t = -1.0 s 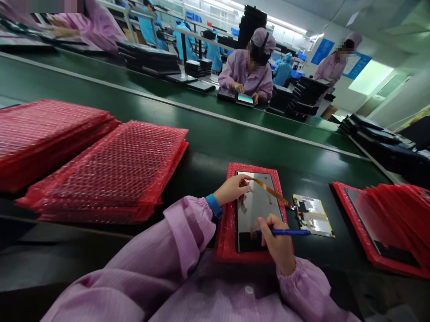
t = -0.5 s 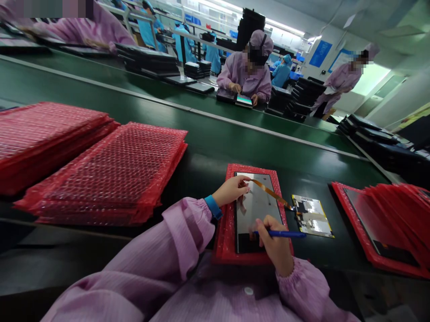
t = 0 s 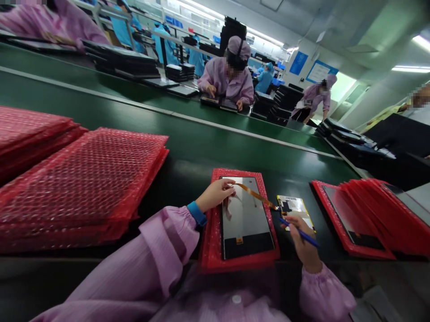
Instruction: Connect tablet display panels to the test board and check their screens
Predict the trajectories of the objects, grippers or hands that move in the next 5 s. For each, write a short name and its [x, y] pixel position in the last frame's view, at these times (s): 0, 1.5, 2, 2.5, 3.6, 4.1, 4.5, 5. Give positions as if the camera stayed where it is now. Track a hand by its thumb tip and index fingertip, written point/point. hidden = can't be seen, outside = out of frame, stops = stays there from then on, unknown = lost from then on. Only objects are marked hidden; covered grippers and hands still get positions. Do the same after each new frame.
blue pry tool: [301, 233] hidden hidden [275, 219] stops
orange flex cable: [254, 194] [294, 218] [294, 218] [294, 218] [294, 218] [294, 218] [294, 218] [305, 204]
tablet display panel: hidden hidden hidden [155, 192] [234, 258] [243, 229] [249, 211] [242, 213]
red bubble-wrap sleeve: [84, 179] [97, 179] [99, 177] [158, 189] [231, 257] [218, 200] [243, 221] [242, 219]
left hand: [237, 191]/[237, 186] [26, 181]/[12, 183] [35, 161]/[25, 156] [136, 166]/[126, 173] [215, 249]/[200, 247] [201, 202]/[202, 204] [226, 217]/[239, 228] [220, 256]/[214, 225]

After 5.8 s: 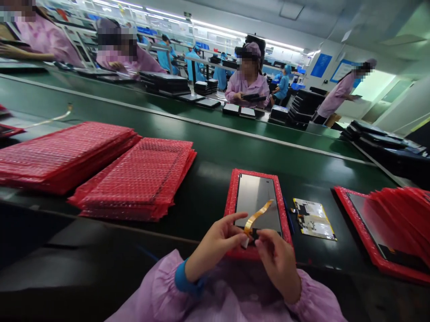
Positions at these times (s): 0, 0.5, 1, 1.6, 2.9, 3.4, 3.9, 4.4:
orange flex cable: [259, 213] [263, 199] [261, 201] [262, 203] [259, 205] [256, 202] [258, 202] [261, 205]
left hand: [251, 239]/[250, 217] [245, 244]/[250, 229] [243, 245]/[249, 244] [243, 243]/[250, 241] [243, 245]/[237, 208] [245, 223]/[248, 221] stops
right hand: [256, 240]/[252, 233] [255, 219]/[252, 217] [251, 223]/[249, 222] [250, 224]/[250, 226] [254, 241]/[257, 224] [247, 245]/[250, 233] [252, 228]/[252, 222] [254, 233]/[253, 227]

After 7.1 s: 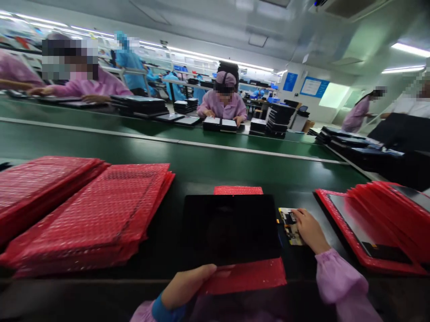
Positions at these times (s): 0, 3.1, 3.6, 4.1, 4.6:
orange flex cable: hidden [277, 209] [277, 209] [252, 218] [249, 212]
tablet display panel: [230, 230] [248, 216] [246, 231] stops
red bubble-wrap sleeve: [243, 268] [240, 237] stops
left hand: [218, 265]/[227, 273] [224, 261]/[231, 251] [220, 249]/[219, 251] [245, 242]/[249, 225] [244, 240]/[248, 214]
right hand: [298, 217]/[290, 211] [280, 252]/[271, 236] [249, 284]/[246, 251] [241, 279]/[240, 260] [240, 273]/[243, 261]

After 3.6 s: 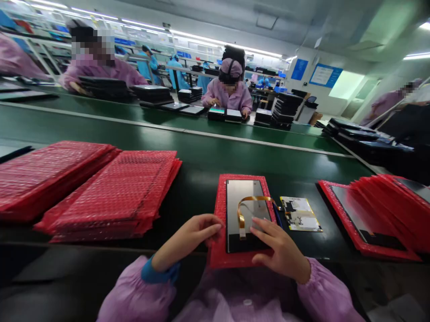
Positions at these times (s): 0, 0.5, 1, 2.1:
orange flex cable: [247, 199] [255, 202] [252, 196] [325, 193]
left hand: [225, 227]/[224, 229] [248, 222]/[251, 209] [246, 221]/[250, 200] [222, 198]/[217, 204]
right hand: [250, 258]/[248, 231] [243, 255]/[242, 239] [242, 249]/[245, 239] [273, 213]/[288, 197]

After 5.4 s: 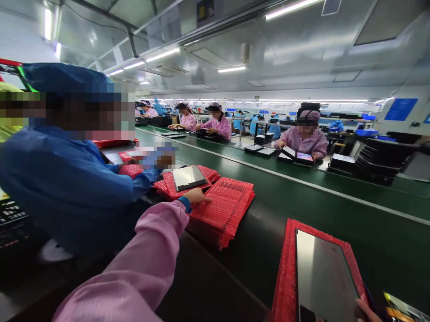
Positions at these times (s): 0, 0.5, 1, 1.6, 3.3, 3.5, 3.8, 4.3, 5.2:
orange flex cable: [403, 310] [403, 310] [403, 310] [403, 310] [403, 310] [403, 310] [403, 310] outside [330, 271]
tablet display panel: [225, 202] hidden hidden [267, 283] [424, 302] [347, 281] [328, 278] stops
red bubble-wrap sleeve: [225, 201] hidden hidden [278, 287] [324, 275] [326, 279] [328, 285] stops

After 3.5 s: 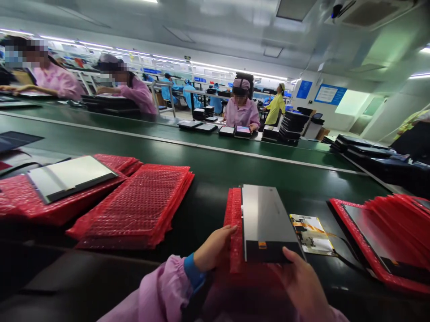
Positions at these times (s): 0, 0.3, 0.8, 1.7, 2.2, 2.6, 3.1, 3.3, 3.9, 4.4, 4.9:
orange flex cable: [312, 229] [312, 229] [313, 224] [254, 225] [268, 218] [263, 220] [262, 221] [262, 221] [263, 226] [263, 224] [260, 223]
tablet display panel: [269, 224] [258, 227] stops
right hand: [285, 248]/[283, 245] [277, 264]/[265, 273] [309, 224]/[305, 217] [248, 261]/[244, 261] [256, 236]/[257, 236] [252, 244]/[250, 242] [251, 244]/[249, 242] [251, 245]/[249, 243] [250, 246]/[248, 245] [252, 245]/[249, 246] [256, 266]/[262, 236]

